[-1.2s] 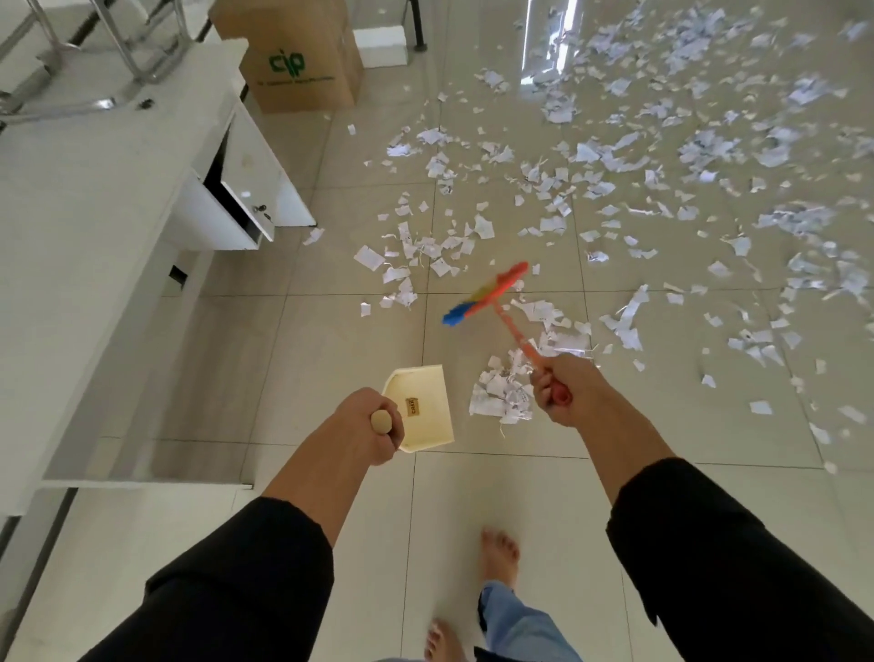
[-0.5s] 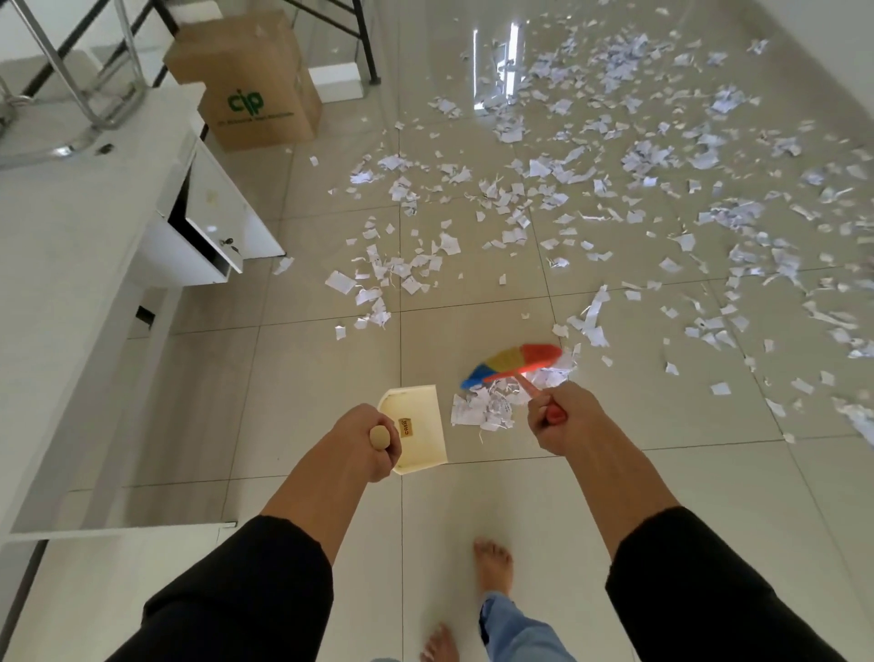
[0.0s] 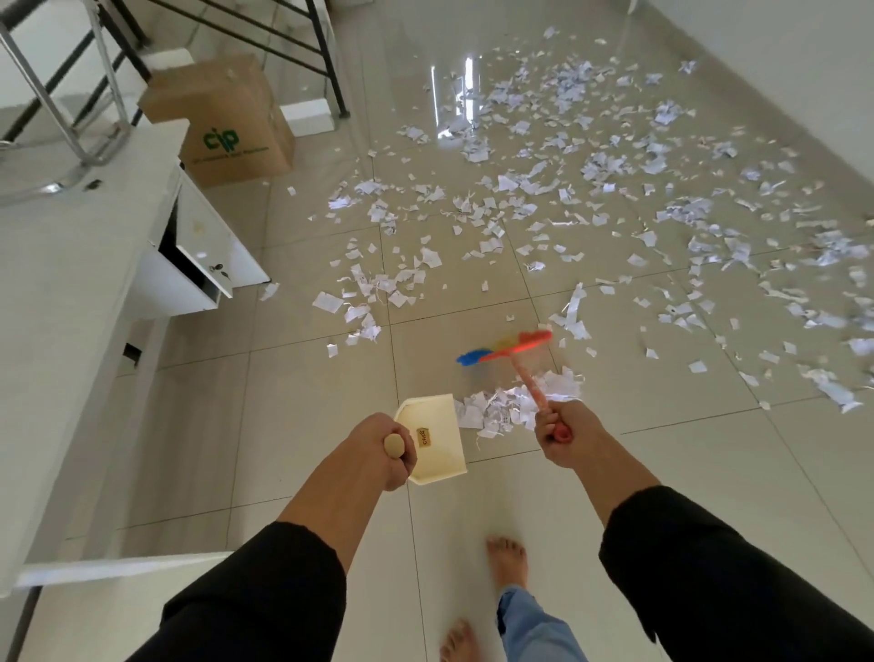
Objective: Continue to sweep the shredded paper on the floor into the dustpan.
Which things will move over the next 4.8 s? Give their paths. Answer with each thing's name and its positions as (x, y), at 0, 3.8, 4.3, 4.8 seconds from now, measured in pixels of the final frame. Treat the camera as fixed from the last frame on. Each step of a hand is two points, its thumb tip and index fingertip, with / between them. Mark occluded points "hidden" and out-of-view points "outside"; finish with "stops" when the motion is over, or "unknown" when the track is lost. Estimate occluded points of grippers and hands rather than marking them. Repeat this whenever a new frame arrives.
orange broom with multicolored bristles: (519, 367) (445, 420) (435, 422) (453, 425)
pile of shredded white paper: (508, 407) (419, 405) (405, 406) hidden
right hand: (546, 411)/(538, 398) (485, 531)/(478, 535) (470, 530)/(464, 533) (491, 537)/(488, 540)

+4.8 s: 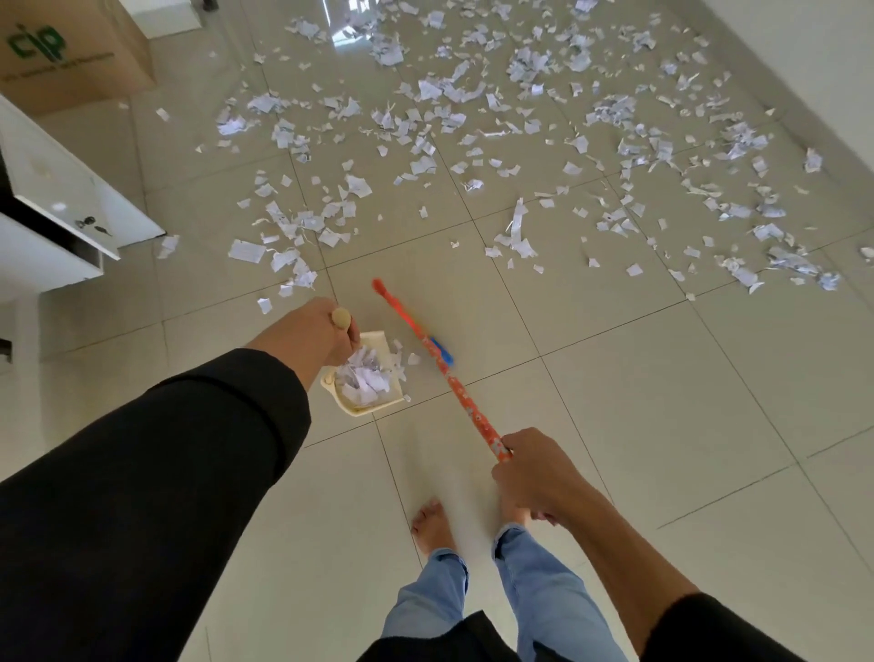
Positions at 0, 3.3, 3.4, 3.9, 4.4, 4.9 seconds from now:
orange broom with multicolored bristles: (444, 369) (401, 477) (414, 462) (445, 427) (435, 452) (430, 510)
right hand: (506, 475)/(502, 477) (537, 556)/(534, 558) (539, 548)/(536, 548) (543, 512)/(544, 509) (565, 504)/(558, 495) (567, 534)/(554, 524)

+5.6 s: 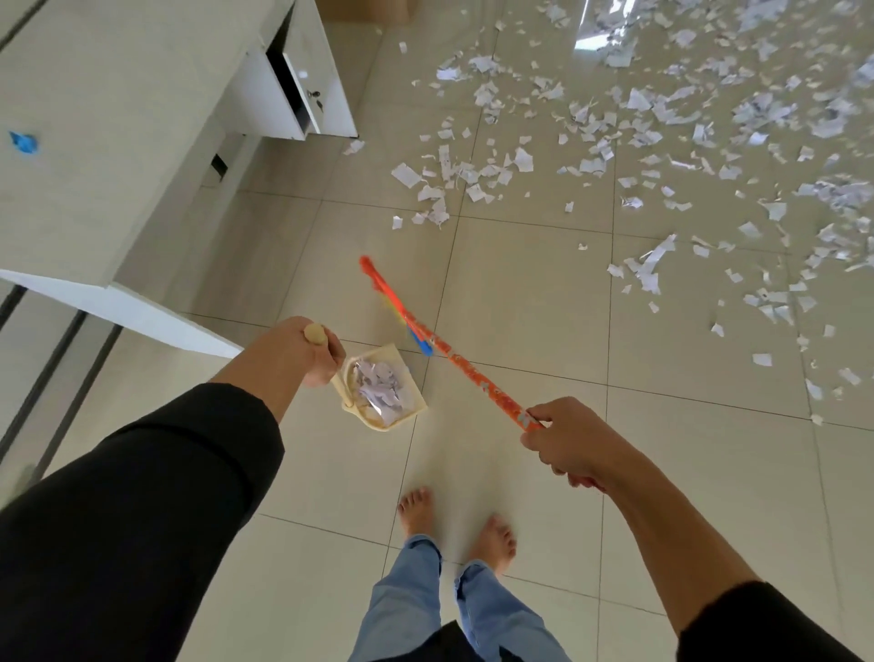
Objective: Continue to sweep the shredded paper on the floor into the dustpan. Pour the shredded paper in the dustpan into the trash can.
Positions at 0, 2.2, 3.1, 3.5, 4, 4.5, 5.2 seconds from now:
orange broom with multicolored bristles: (442, 347) (401, 452) hidden hidden hidden hidden hidden
cream long-handled dustpan: hidden (264, 516) outside hidden hidden hidden hidden
right hand: (535, 438)/(525, 437) (414, 569)/(413, 566) outside unknown

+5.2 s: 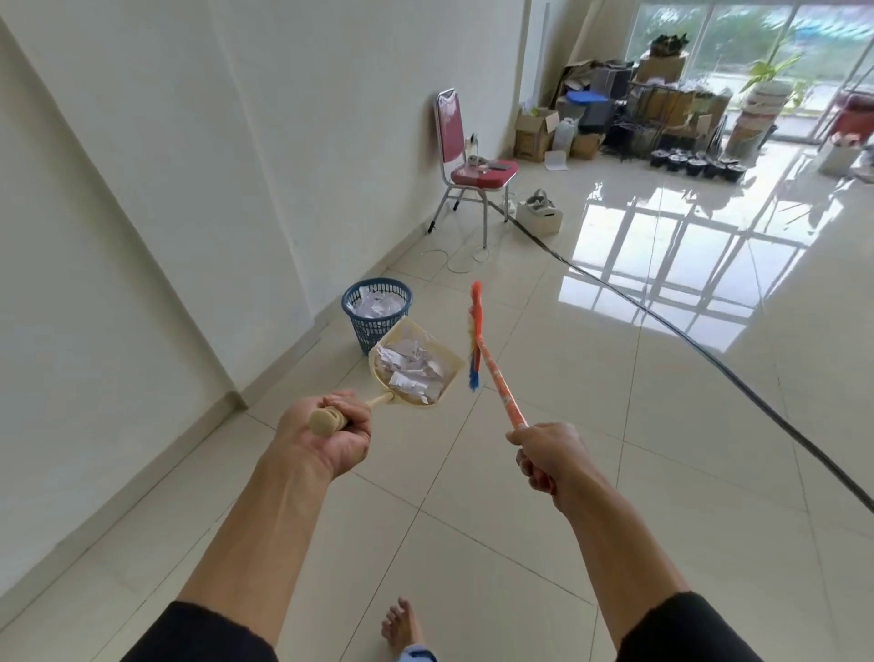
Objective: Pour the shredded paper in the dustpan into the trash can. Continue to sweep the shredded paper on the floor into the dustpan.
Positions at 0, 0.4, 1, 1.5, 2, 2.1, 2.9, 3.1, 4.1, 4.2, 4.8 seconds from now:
orange broom with multicolored bristles: (489, 362) (451, 251) (432, 194) (432, 193) (430, 185) (430, 185) (429, 188) (428, 189) (359, 210) (329, 236) (33, 487)
cream long-handled dustpan: (414, 364) (378, 243) (383, 203) (396, 211) (396, 200) (394, 199) (389, 187) (384, 200) (294, 245) (264, 282) (38, 624)
pile of shredded white paper: (411, 371) (382, 308) (363, 276) (380, 294) (384, 291) (385, 294) (379, 296) (379, 296) (379, 296) (379, 296) hidden
left hand: (352, 402)/(338, 390) (339, 266)/(332, 254) (374, 237)/(376, 234) (391, 244)/(391, 251) (385, 226)/(384, 231) (385, 228)/(381, 234) (380, 229)/(380, 228) (378, 246)/(375, 243) (304, 294)/(302, 290) (273, 328)/(270, 324) (34, 651)/(25, 649)
right hand: (513, 438)/(517, 445) (467, 307)/(469, 313) (458, 232)/(456, 235) (460, 227)/(457, 230) (458, 219)/(453, 222) (457, 220)/(452, 223) (456, 225)/(451, 229) (455, 225)/(451, 228) (380, 260)/(377, 258) (354, 285)/(351, 284) (134, 473)/(131, 481)

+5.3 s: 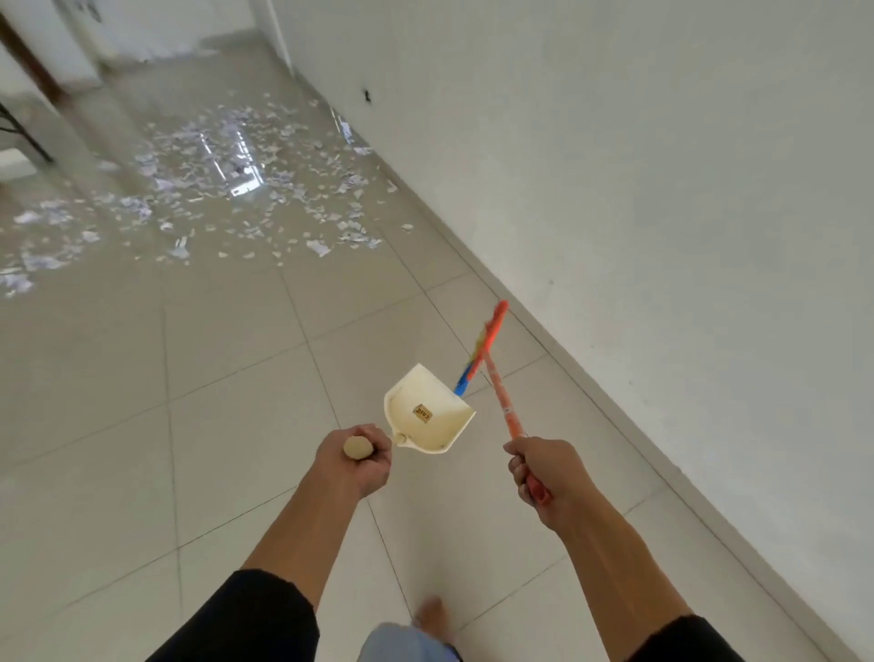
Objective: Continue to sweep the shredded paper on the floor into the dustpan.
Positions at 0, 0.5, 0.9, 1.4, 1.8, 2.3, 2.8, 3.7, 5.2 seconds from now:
orange broom with multicolored bristles: (493, 371) (390, 215) (378, 159) (368, 128) (347, 141) (319, 101) (314, 107) (352, 83) (278, 106)
cream long-handled dustpan: (426, 411) (333, 235) (323, 177) (307, 126) (282, 112) (268, 104) (281, 80) (304, 70) (234, 87)
pile of shredded white paper: hidden hidden hidden (348, 223) (348, 223) (283, 98) (293, 100) hidden (263, 114)
left hand: (374, 433)/(369, 424) (318, 265)/(315, 256) (307, 183)/(307, 176) (298, 132)/(294, 130) (272, 118)/(270, 115) (264, 103)/(263, 105) (273, 87)/(268, 79) (295, 75)/(292, 70) (222, 93)/(216, 87)
right hand: (510, 454)/(507, 456) (404, 269)/(402, 271) (390, 195)/(390, 201) (390, 149)/(389, 154) (350, 149)/(350, 155) (336, 118)/(335, 122) (338, 113)/(340, 118) (362, 98)/(363, 100) (301, 107)/(302, 106)

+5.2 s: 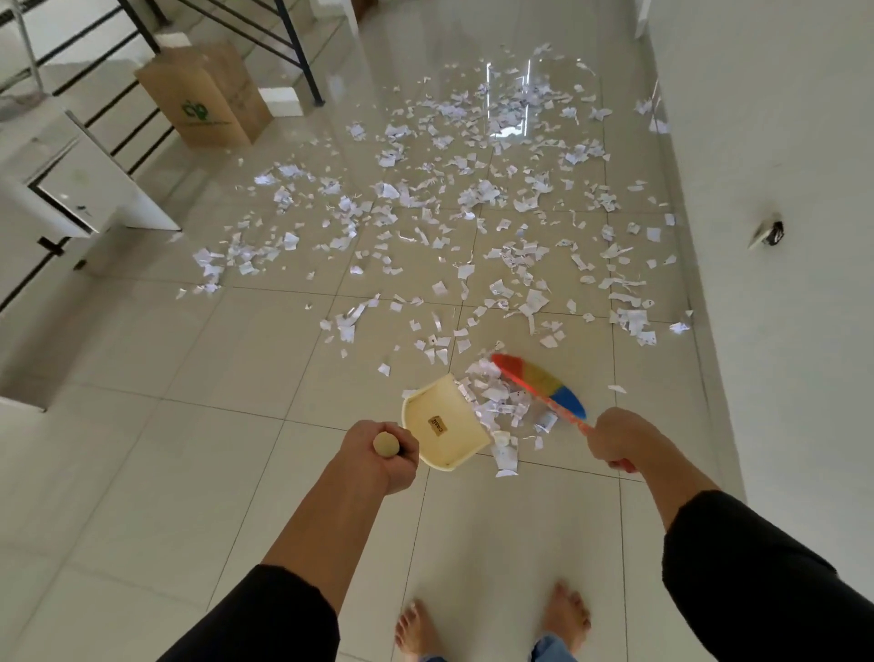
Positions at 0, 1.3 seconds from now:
orange broom with multicolored bristles: (549, 399) (425, 416)
cream long-handled dustpan: (444, 423) (314, 490)
pile of shredded white paper: (503, 405) (439, 431)
left hand: (404, 438)/(394, 426) (288, 486)/(287, 479)
right hand: (608, 442)/(611, 451) (454, 462)/(452, 445)

